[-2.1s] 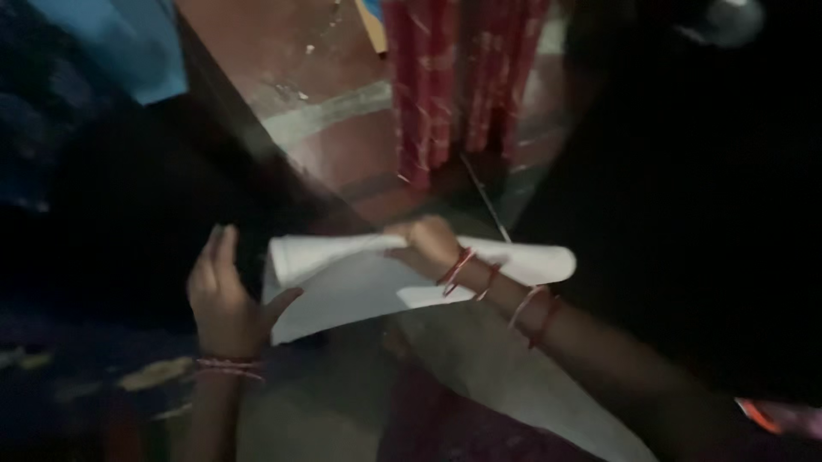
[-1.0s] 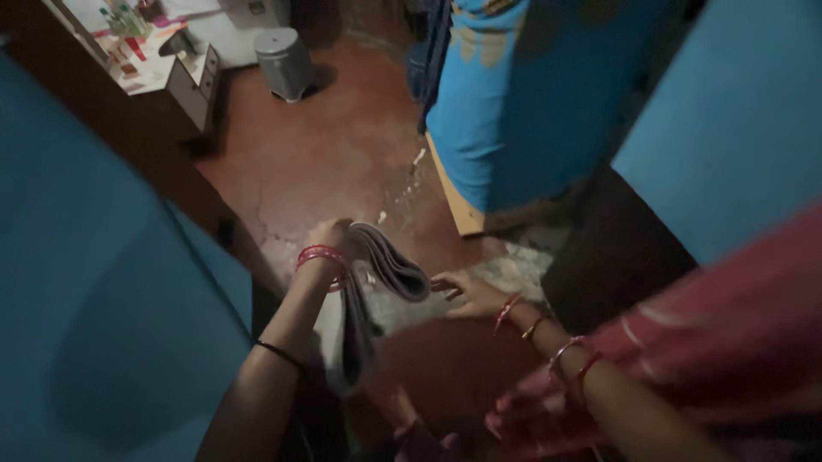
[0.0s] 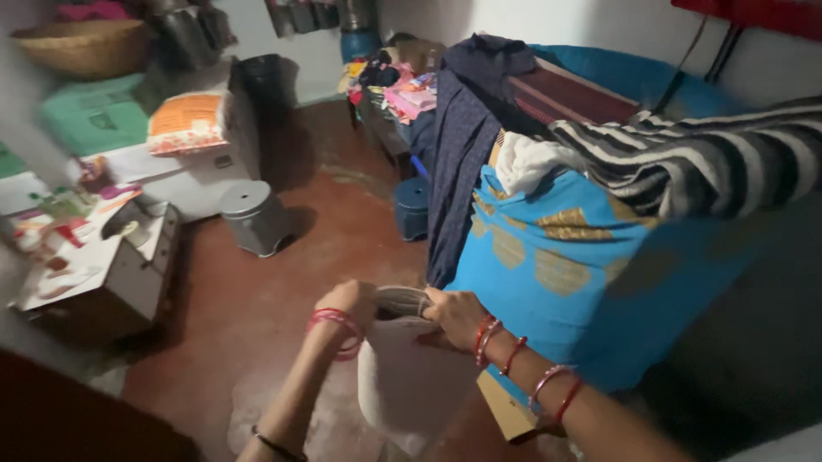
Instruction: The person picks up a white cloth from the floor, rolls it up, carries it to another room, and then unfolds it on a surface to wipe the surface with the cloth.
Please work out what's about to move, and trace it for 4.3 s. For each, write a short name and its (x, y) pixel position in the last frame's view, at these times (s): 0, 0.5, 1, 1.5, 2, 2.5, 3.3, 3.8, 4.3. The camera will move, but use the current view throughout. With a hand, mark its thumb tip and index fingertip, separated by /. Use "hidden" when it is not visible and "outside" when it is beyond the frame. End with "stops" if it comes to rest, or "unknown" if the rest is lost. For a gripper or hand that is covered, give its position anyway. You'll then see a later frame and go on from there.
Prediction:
folded off-white thick cloth: (411, 359) (388, 203) (363, 194) (334, 190) (289, 159) (247, 123) (233, 89) (207, 71) (201, 72)
left hand: (371, 307)/(370, 304) (360, 225)/(367, 170) (351, 195)/(352, 181) (326, 184)/(325, 170) (279, 138)/(268, 134) (233, 99)/(229, 102) (218, 69)/(209, 77) (189, 59)/(185, 70) (189, 71)/(177, 79)
right hand: (419, 341)/(433, 321) (412, 185)/(412, 164) (424, 191)/(433, 166) (398, 180)/(396, 165) (348, 156)/(359, 140) (276, 126)/(275, 146) (251, 82)/(255, 93) (221, 64)/(222, 74) (214, 65)/(212, 73)

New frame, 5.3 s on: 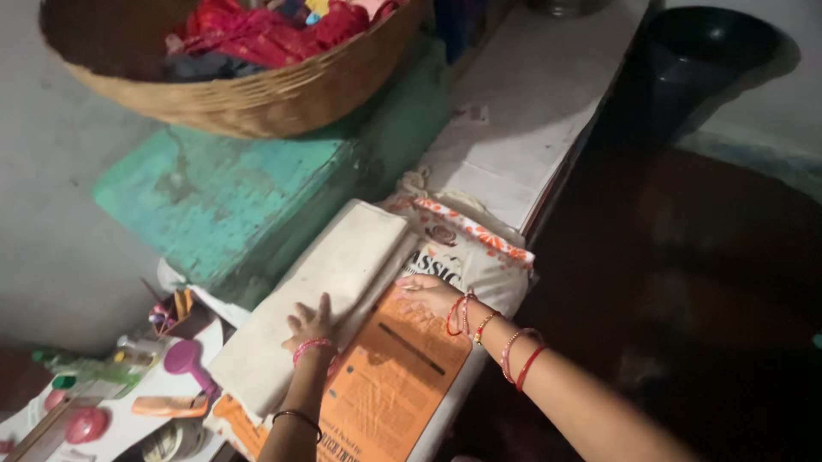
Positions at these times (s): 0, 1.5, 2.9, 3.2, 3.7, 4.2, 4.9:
folded off-white thick cloth: (315, 302) hidden hidden hidden hidden hidden (338, 246)
black plastic basin: (710, 45) (710, 45) (710, 45) (686, 45) (597, 19) (717, 3) (580, 64)
left hand: (331, 328)/(325, 295) (590, 113)/(567, 115) (695, 59)/(681, 77) (705, 62)/(699, 82) (678, 95)/(657, 94) (764, 37)/(744, 59) (656, 90)/(643, 109)
right hand: (403, 292)/(397, 287) (653, 88)/(644, 86) (734, 48)/(728, 60) (739, 60)/(733, 78) (718, 22)/(706, 49) outside (665, 51)/(663, 60)

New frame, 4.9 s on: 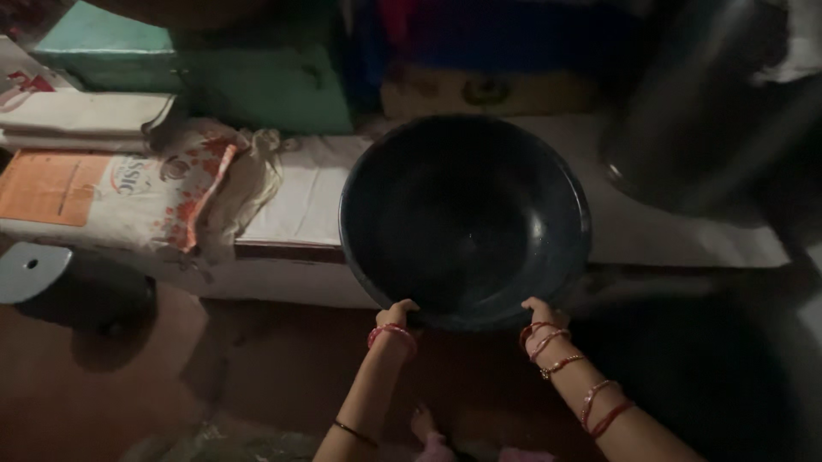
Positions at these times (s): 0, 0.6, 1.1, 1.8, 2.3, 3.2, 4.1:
black plastic basin: (465, 221) (445, 200) (457, 190) (459, 183) stops
cream wiping rag: (250, 180) (250, 180) (250, 180) (250, 180) (267, 186) (275, 174) (335, 185)
left hand: (415, 305)/(408, 308) (400, 270)/(397, 274) (412, 249)/(411, 263) (280, 235)/(268, 236) (248, 236)/(249, 244) (268, 190)/(249, 189) (361, 209)/(370, 190)
right hand: (527, 303)/(538, 315) (494, 266)/(499, 277) (502, 250)/(508, 259) (343, 218)/(346, 215) (312, 228)/(317, 230) (326, 225)/(329, 228) (337, 241)/(340, 244)

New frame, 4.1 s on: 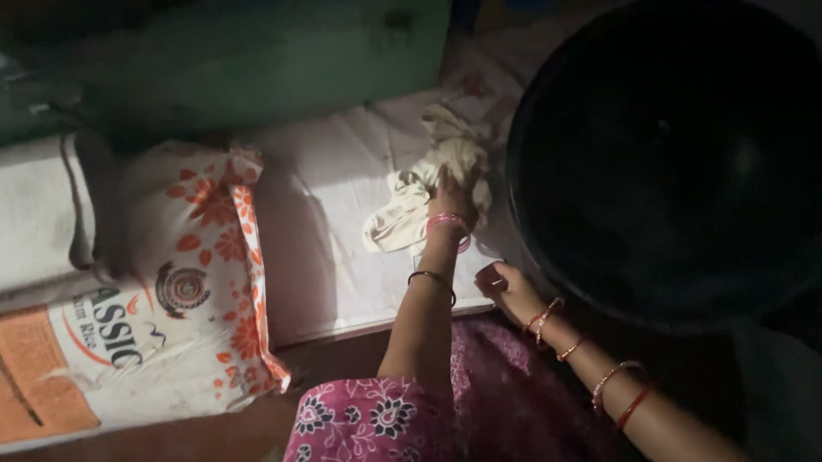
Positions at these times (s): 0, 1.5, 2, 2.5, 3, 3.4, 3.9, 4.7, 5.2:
black plastic basin: (674, 160) (674, 160) (674, 160) (674, 160) (674, 160) (674, 160) (674, 160) (674, 160) (646, 170)
cream wiping rag: (430, 186) (478, 285) (469, 268) (395, 223) (464, 176) (311, 166) (371, 311) (593, 370) (727, 368)
left hand: (476, 207)/(476, 169) (405, 271)/(380, 259) (400, 306)/(354, 249) (404, 305)/(354, 260) (408, 307)/(353, 254) (392, 306)/(358, 258) (363, 349)/(325, 337) (505, 261)/(482, 260) (555, 254)/(555, 260)
right hand: (479, 283)/(480, 282) (520, 327)/(522, 319) (448, 308)/(463, 259) (401, 235)/(387, 208) (465, 192)/(477, 172) (332, 195)/(321, 179) (396, 300)/(383, 288) (599, 347)/(609, 336) (689, 350)/(697, 329)

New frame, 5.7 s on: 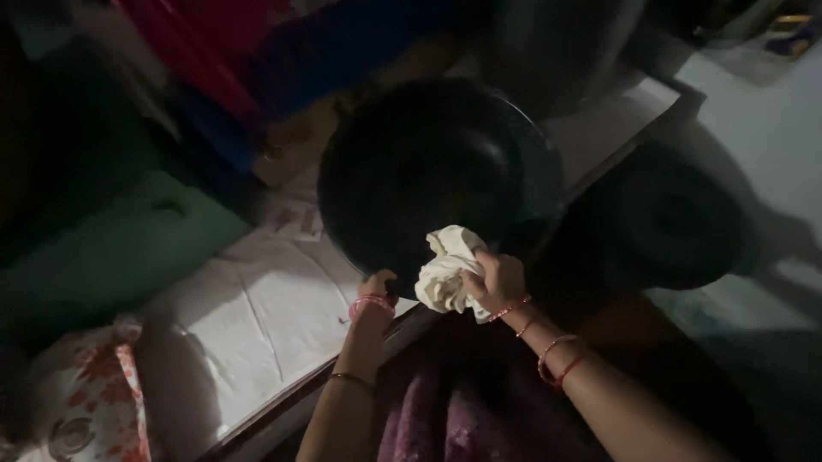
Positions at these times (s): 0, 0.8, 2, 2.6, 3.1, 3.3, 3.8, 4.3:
black plastic basin: (439, 190) (516, 167) (387, 183) (387, 183) hidden hidden hidden hidden
cream wiping rag: (452, 272) (520, 264) (353, 262) (470, 258) (427, 224) (435, 224) (353, 294) (319, 285)
left hand: (396, 278)/(389, 271) (461, 259)/(454, 268) (328, 262)/(336, 261) (448, 285)/(445, 255) (358, 334)/(325, 331) (338, 356)/(296, 366) (312, 331)/(280, 331) (287, 283)/(276, 279)
right hand: (461, 272)/(473, 262) (535, 260)/(540, 252) (370, 276)/(369, 264) (510, 242)/(511, 233) (440, 255)/(440, 215) (432, 258)/(426, 227) (351, 320)/(329, 315) (331, 270)/(330, 265)

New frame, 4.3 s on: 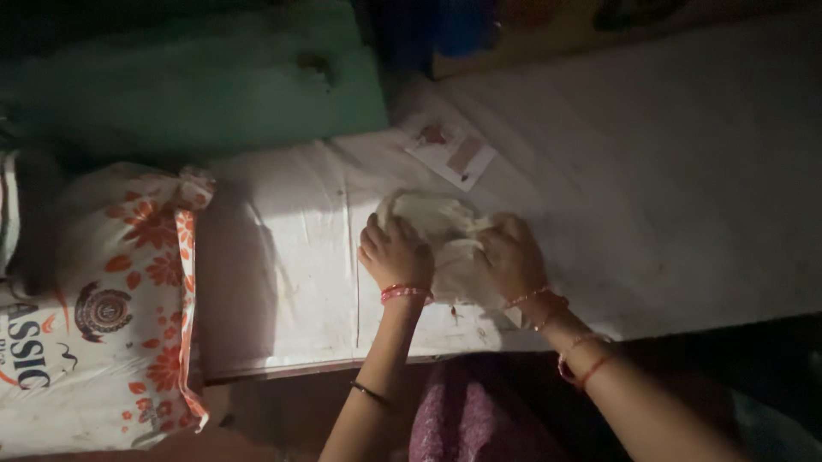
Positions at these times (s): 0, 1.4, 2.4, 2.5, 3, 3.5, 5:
cream wiping rag: (443, 244) (447, 246) (443, 252) (442, 251) (431, 251) (371, 208) (468, 240)
small printed paper packet: (451, 150) (383, 454) outside stops
left hand: (412, 230)/(399, 215) (325, 274)/(319, 266) (477, 248)/(404, 213) (476, 246)/(404, 211) (466, 261)/(406, 218) (378, 279)/(356, 272) (416, 311)/(380, 295)
right hand: (480, 249)/(481, 239) (392, 448)/(384, 444) (468, 155)/(455, 145) (466, 158)/(456, 147) (455, 249)/(444, 222) (375, 229)/(345, 215) (482, 281)/(469, 251)

